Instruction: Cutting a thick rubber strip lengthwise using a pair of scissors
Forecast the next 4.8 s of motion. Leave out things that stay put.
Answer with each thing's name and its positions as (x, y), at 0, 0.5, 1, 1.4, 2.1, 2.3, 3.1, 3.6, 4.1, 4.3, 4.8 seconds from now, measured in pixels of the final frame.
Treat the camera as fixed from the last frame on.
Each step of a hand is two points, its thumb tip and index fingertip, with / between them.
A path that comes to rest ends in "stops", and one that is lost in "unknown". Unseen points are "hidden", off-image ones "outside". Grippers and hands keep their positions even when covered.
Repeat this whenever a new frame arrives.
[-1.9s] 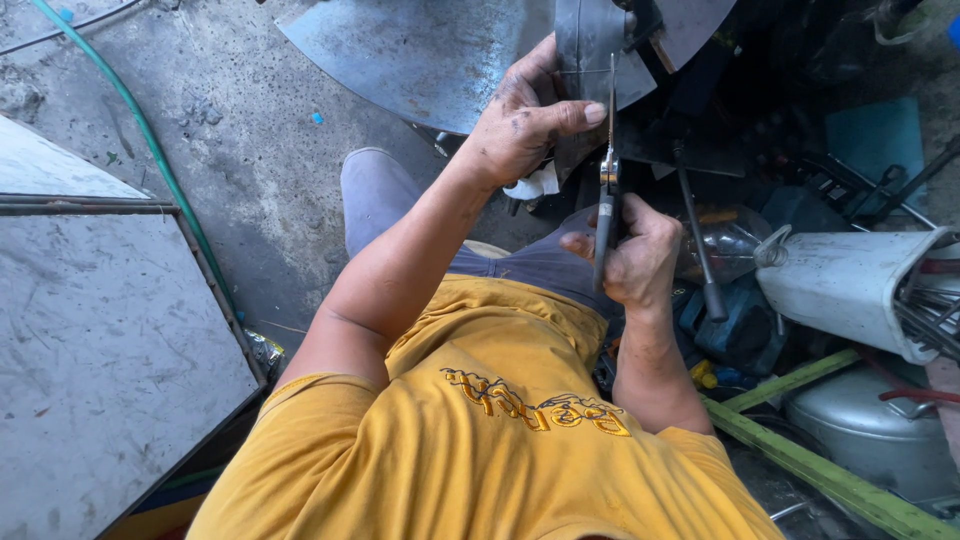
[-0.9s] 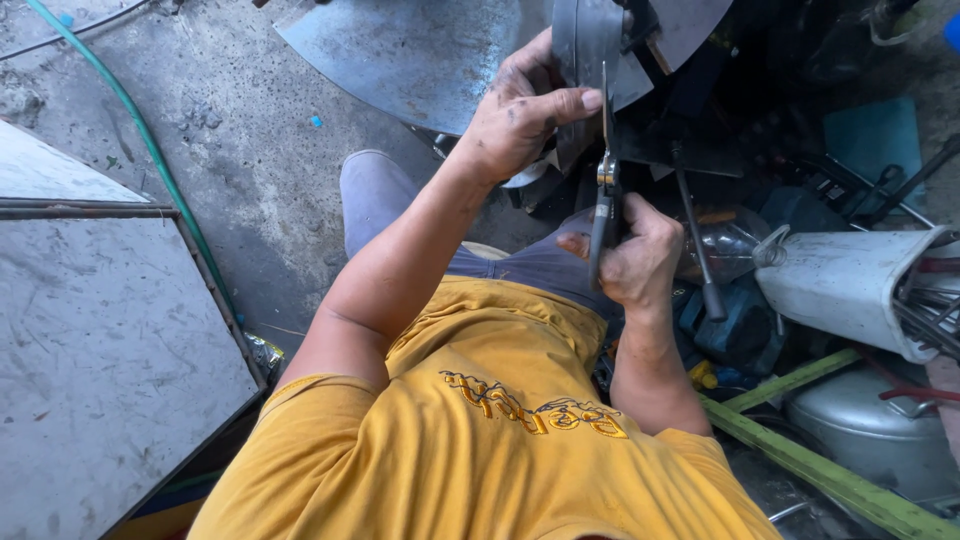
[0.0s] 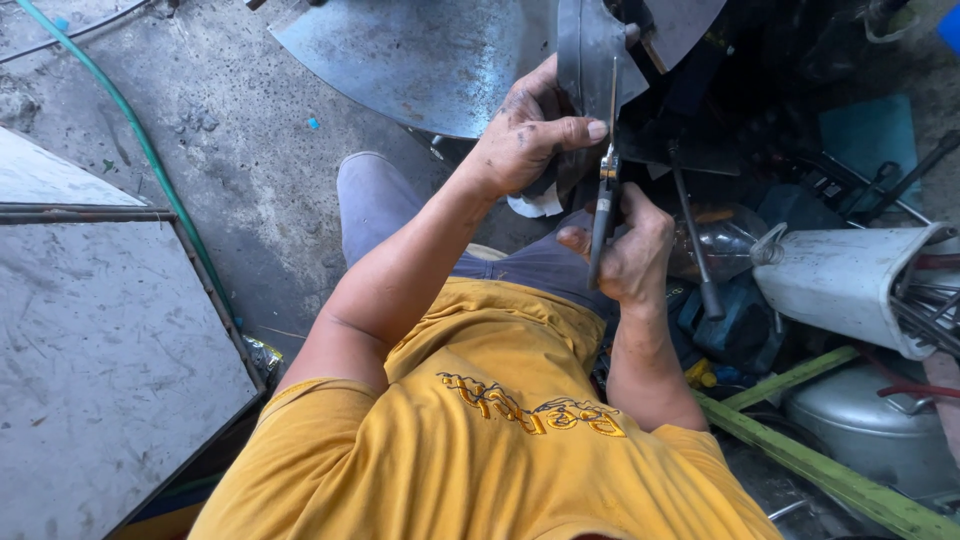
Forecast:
left hand: (604, 129)/(612, 80) (603, 121)/(610, 63) (608, 110)/(614, 58) (604, 107)/(608, 50) (600, 126)/(606, 60) (595, 115)/(603, 50) (601, 123)/(612, 50) (607, 138)/(621, 55) (600, 136)/(615, 52) (594, 103)/(602, 59) (608, 117)/(617, 60)

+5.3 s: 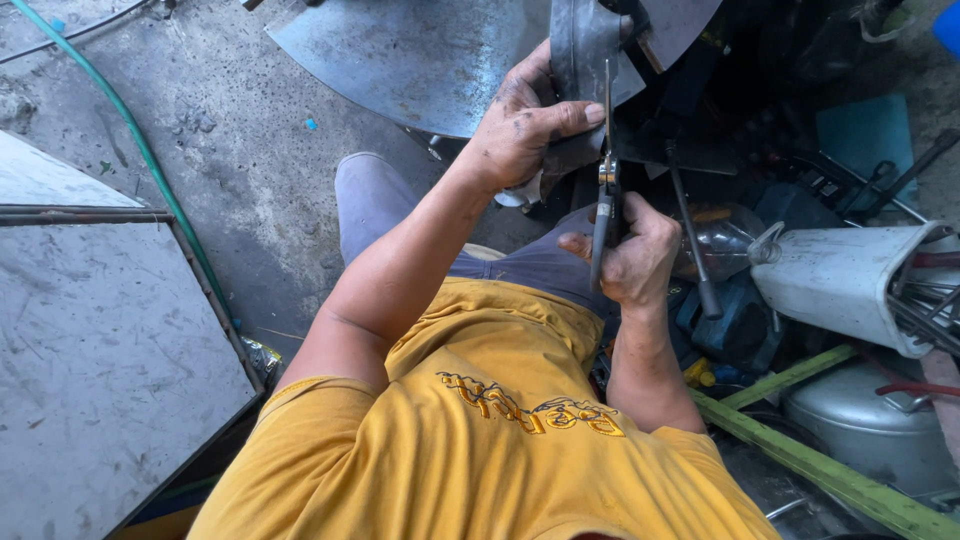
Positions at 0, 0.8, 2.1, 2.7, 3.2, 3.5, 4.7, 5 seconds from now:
left hand: (602, 113)/(605, 49) (602, 120)/(606, 53) (602, 112)/(617, 43) (607, 111)/(621, 41) (606, 123)/(623, 42) (598, 117)/(619, 45) (603, 116)/(611, 53) (605, 113)/(618, 40)

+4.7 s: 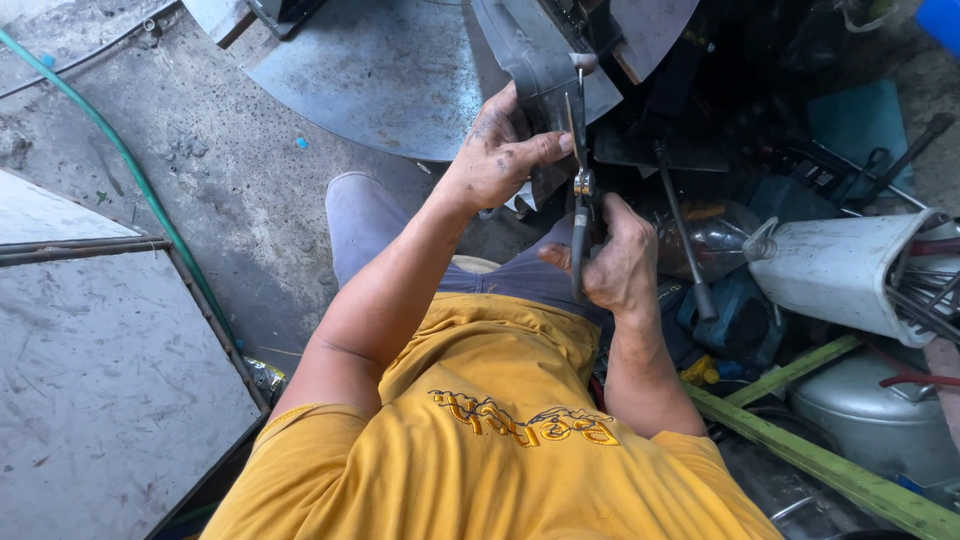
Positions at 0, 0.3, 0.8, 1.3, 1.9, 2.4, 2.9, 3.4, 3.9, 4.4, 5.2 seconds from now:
dark gray rubber strip: (547, 108) (547, 104) (549, 111) (538, 86) (548, 94) (542, 103) (545, 111) (542, 109) stops
left hand: (577, 136)/(580, 74) (577, 135)/(586, 61) (579, 147)/(591, 63) (561, 119)/(560, 82) (586, 137)/(580, 94) (565, 122)/(569, 50) (568, 144)/(572, 74) (561, 141)/(573, 68) (570, 138)/(577, 69) (572, 143)/(579, 66) (567, 132)/(572, 65)
right hand: (540, 249)/(594, 229) (543, 253)/(581, 237) (551, 256)/(579, 234) (553, 247)/(584, 236) (549, 243)/(586, 223) (541, 253)/(586, 242) (544, 251)/(580, 233) (542, 255)/(582, 248) (542, 256)/(582, 235) (542, 261)/(568, 240) (537, 251)/(590, 248)

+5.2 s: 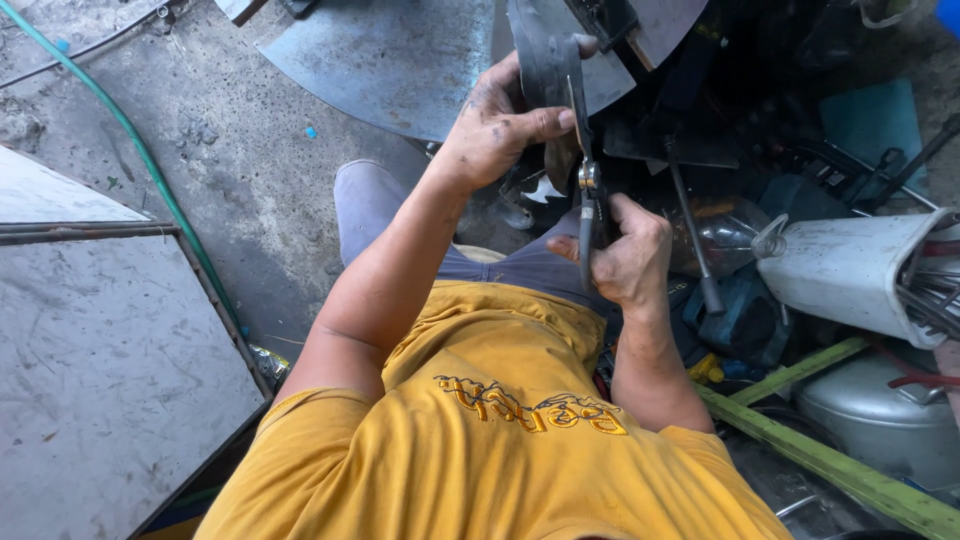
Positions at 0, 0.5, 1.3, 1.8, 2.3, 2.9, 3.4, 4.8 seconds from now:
left hand: (579, 116)/(586, 48) (583, 125)/(590, 60) (584, 132)/(598, 67) (591, 133)/(603, 62) (586, 141)/(603, 62) (575, 118)/(593, 48) (589, 119)/(587, 56) (580, 134)/(597, 57)
right hand: (545, 238)/(599, 237) (550, 241)/(584, 229) (553, 239)/(583, 228) (549, 243)/(595, 228) (548, 241)/(581, 219) (550, 240)/(593, 236) (556, 224)/(594, 210) (553, 241)/(583, 226)

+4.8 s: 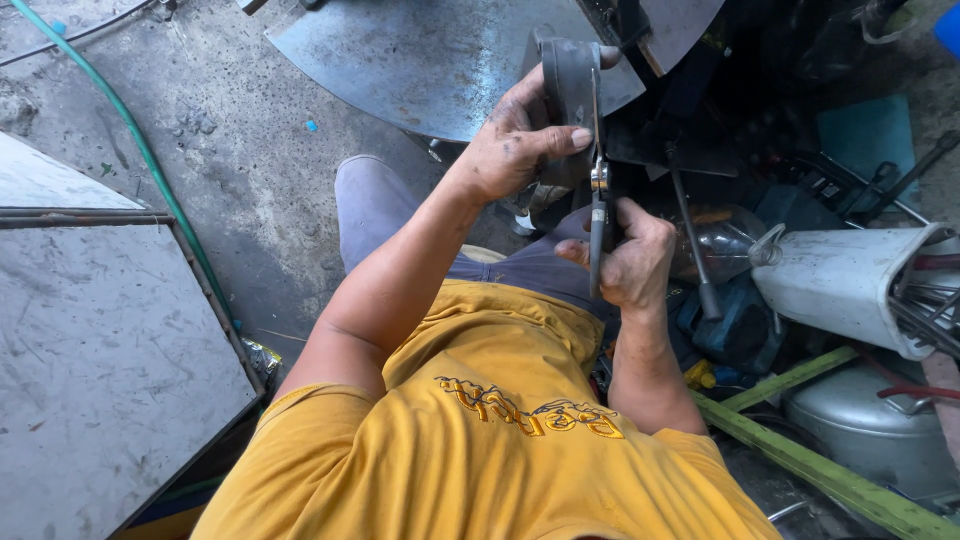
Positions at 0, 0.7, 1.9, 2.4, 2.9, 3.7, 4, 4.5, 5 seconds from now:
dark gray rubber strip: (571, 102) (569, 95) (563, 70) (573, 88) (566, 92) (573, 101) (569, 98) stops
left hand: (590, 136)/(610, 60) (588, 118)/(599, 49) (589, 106)/(584, 42) (594, 127)/(591, 65) (585, 115)/(598, 43) (594, 142)/(613, 63) (589, 137)/(607, 59) (585, 129)/(600, 56) (580, 130)/(599, 57)

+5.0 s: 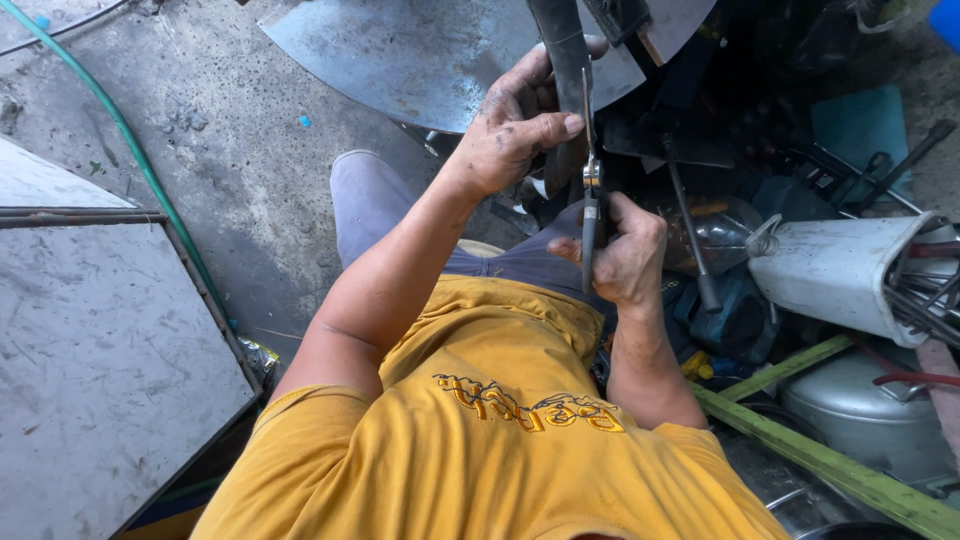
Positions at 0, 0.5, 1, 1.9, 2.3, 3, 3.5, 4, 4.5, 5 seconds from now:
dark gray rubber strip: (570, 85) (572, 91) (576, 89) (572, 95) (564, 90) (564, 96) (571, 100) (573, 99) (577, 107) (575, 96)
left hand: (582, 123)/(600, 49) (584, 135)/(606, 62) (584, 130)/(602, 64) (581, 133)/(597, 69) (577, 112)/(572, 106) (578, 123)/(577, 120) (581, 126)/(581, 109) (585, 123)/(575, 121) (592, 131)/(580, 129) (585, 116)/(581, 105)

